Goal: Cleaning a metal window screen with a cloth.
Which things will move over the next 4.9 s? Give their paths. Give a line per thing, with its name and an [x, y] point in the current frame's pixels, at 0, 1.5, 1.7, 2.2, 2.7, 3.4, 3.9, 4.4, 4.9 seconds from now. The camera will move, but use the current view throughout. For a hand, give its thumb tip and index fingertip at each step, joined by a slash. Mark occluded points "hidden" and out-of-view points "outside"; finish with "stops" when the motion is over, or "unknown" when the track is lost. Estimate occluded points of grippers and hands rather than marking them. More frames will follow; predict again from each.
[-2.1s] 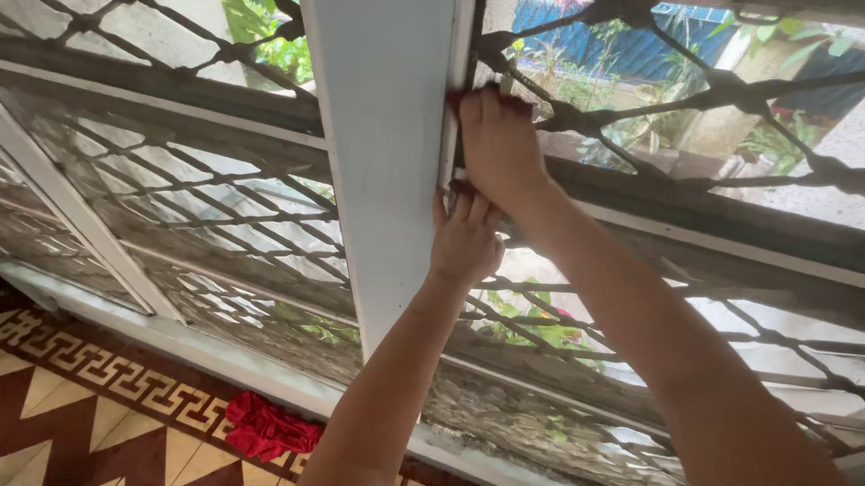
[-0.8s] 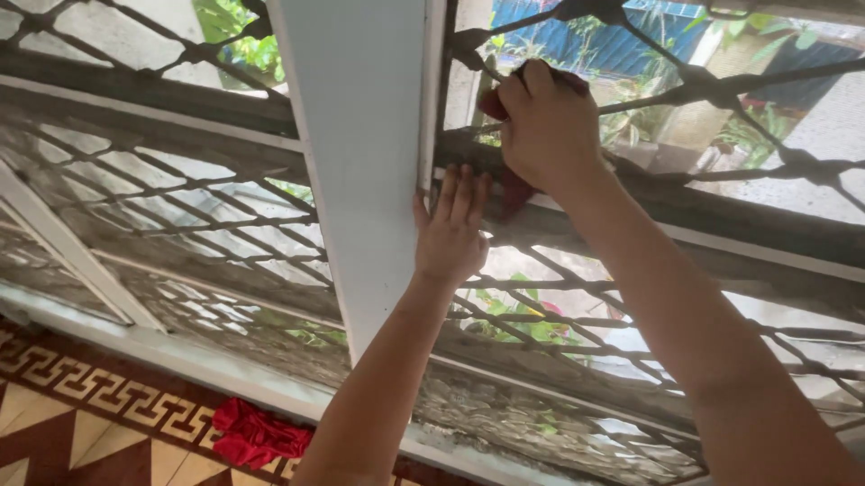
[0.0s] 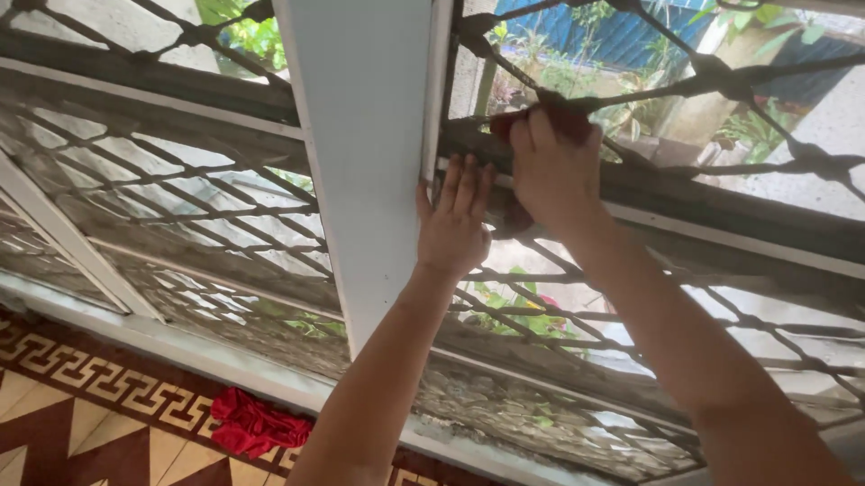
dark maroon cloth: [541, 124] [573, 118] [550, 162] [548, 156] [521, 124] [438, 158] [487, 170] [577, 190] [746, 231]
left hand: [482, 226]/[487, 165] [475, 222]/[487, 163] [471, 219]/[483, 160] [474, 228]/[484, 169] [463, 228]/[472, 165] [418, 231]/[412, 204] [489, 240]/[487, 214] [558, 252]/[563, 215] [690, 293]/[720, 248]
right hand: [524, 152]/[525, 131] [552, 142]/[564, 131] [530, 189]/[536, 167] [524, 177]/[529, 156] [512, 134]/[515, 124] [435, 188]/[423, 166] [474, 219]/[471, 172] [545, 221]/[548, 212] [707, 252]/[710, 241]

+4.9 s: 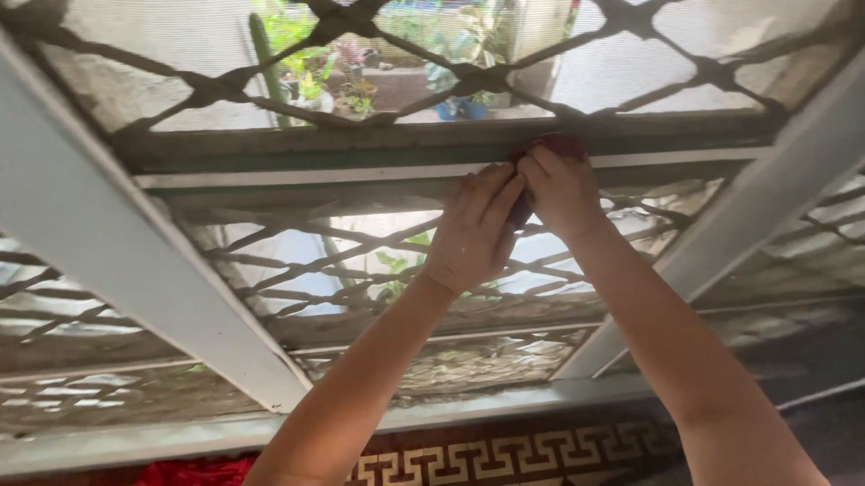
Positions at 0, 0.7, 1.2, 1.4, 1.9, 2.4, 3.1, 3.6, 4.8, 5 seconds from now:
dark maroon cloth: [547, 151] [710, 160] [862, 144] [814, 137] [790, 145] [706, 153] [463, 164] [323, 215] [130, 187] [115, 177]
left hand: [512, 223]/[519, 176] [631, 191]/[660, 147] [627, 199]/[663, 150] [636, 195]/[668, 150] [642, 200]/[673, 148] [599, 229]/[636, 183] [393, 230]/[373, 192] [272, 234]/[271, 205] [197, 197]/[191, 185] [205, 199]/[191, 183]
right hand: [525, 179]/[523, 169] [705, 166]/[702, 153] [840, 166]/[833, 147] [775, 153]/[783, 132] [751, 158]/[753, 147] [673, 159]/[673, 159] [431, 186]/[432, 166] [361, 188]/[340, 175] [368, 261]/[355, 266] [381, 266]/[366, 271]

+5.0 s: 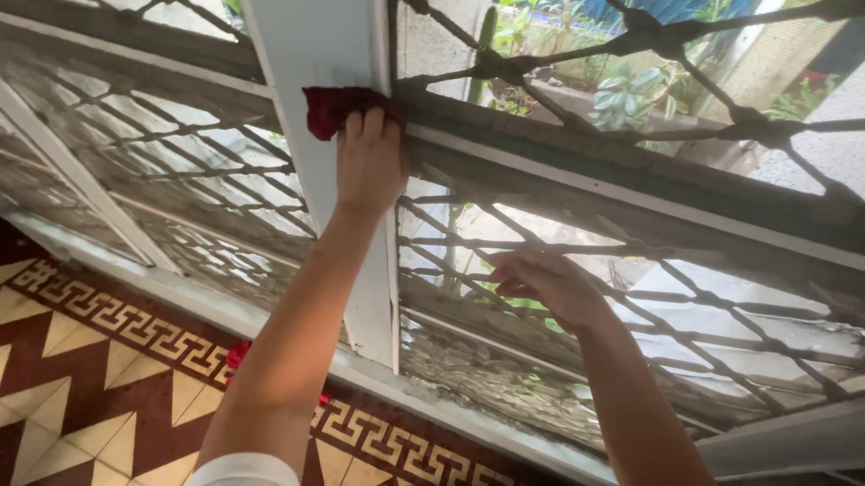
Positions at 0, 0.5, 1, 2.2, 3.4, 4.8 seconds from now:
dark maroon cloth: [346, 108] [361, 111] [426, 136] [577, 186] outside outside
left hand: [397, 147]/[393, 131] [416, 152]/[409, 131] [474, 177]/[463, 170] [631, 225]/[630, 208] outside outside
right hand: [514, 261]/[496, 261] [542, 283]/[523, 280] [600, 298]/[585, 292] [711, 366]/[700, 353] outside outside

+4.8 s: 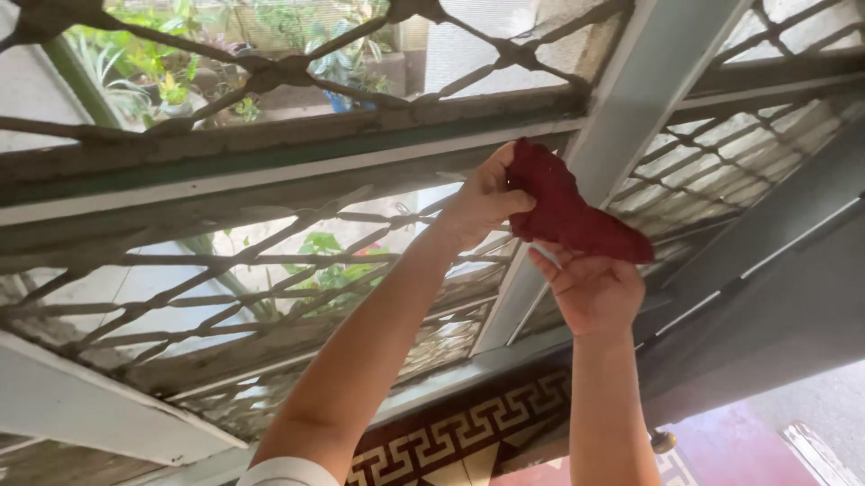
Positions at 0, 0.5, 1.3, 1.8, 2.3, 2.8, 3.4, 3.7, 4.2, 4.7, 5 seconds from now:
dark maroon cloth: [568, 209] [534, 241] [592, 156] [491, 172] [319, 192] [180, 188] outside outside outside outside outside
left hand: [531, 203]/[545, 152] [476, 221]/[470, 203] [337, 215]/[341, 193] [261, 240]/[249, 202] [124, 276]/[87, 246] outside [138, 324]/[138, 303] outside outside outside outside
right hand: [613, 240]/[576, 209] [576, 233]/[568, 226] [559, 155]/[563, 137] [449, 170]/[453, 163] [275, 224]/[269, 205] [130, 220]/[109, 206] outside outside outside outside outside

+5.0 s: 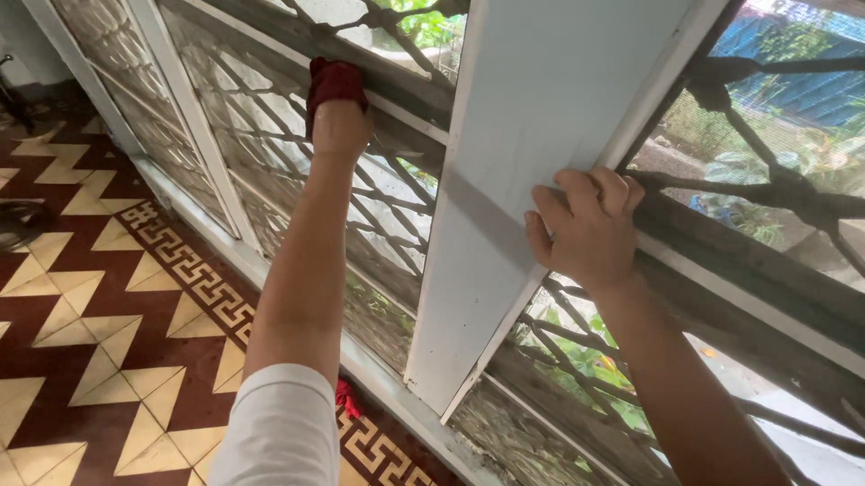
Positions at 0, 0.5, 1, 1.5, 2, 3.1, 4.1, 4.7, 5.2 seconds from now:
dark maroon cloth: [335, 89] [402, 122] [407, 138] [426, 165] [467, 236] [631, 295] [677, 323] [848, 196] [719, 223]
left hand: [366, 99]/[360, 77] [441, 145]/[428, 130] [401, 129]/[407, 123] [426, 149]/[429, 147] [405, 148]/[428, 200] [597, 218]/[609, 243] [679, 286]/[705, 248] [652, 281]/[686, 219] [618, 267]/[653, 223]
right hand: [534, 213]/[537, 198] [534, 208]/[540, 191] [525, 204]/[528, 189] [525, 209]/[528, 193] [557, 208]/[538, 200] [746, 334]/[749, 296] [739, 347]/[704, 321] [864, 211]/outside [731, 238]/[733, 214]

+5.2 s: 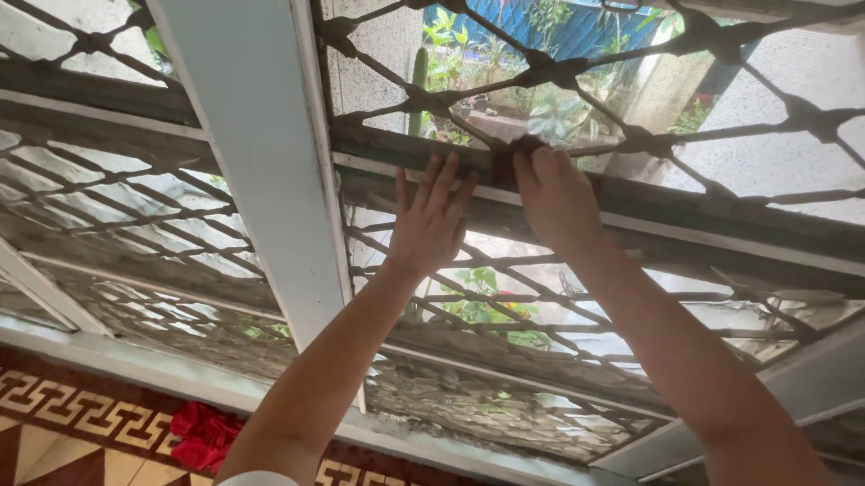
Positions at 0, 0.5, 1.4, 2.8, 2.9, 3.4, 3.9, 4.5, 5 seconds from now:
dark maroon cloth: [516, 159] [497, 164] [481, 163] [405, 118] [399, 59] [384, 73] [387, 47] [388, 119] [396, 56]
left hand: [462, 220]/[472, 174] [462, 217]/[465, 182] [463, 213]/[465, 184] [381, 183]/[384, 148] [381, 185]/[384, 149] [385, 184]/[387, 149] [388, 179]/[393, 145] stops
right hand: [528, 168]/[523, 149] [509, 178]/[506, 152] [488, 170]/[487, 145] [422, 128]/[411, 97] [412, 81]/[403, 46] [407, 89]/[400, 64] [400, 80]/[392, 44] [401, 120]/[403, 101] [411, 92]/[408, 64]

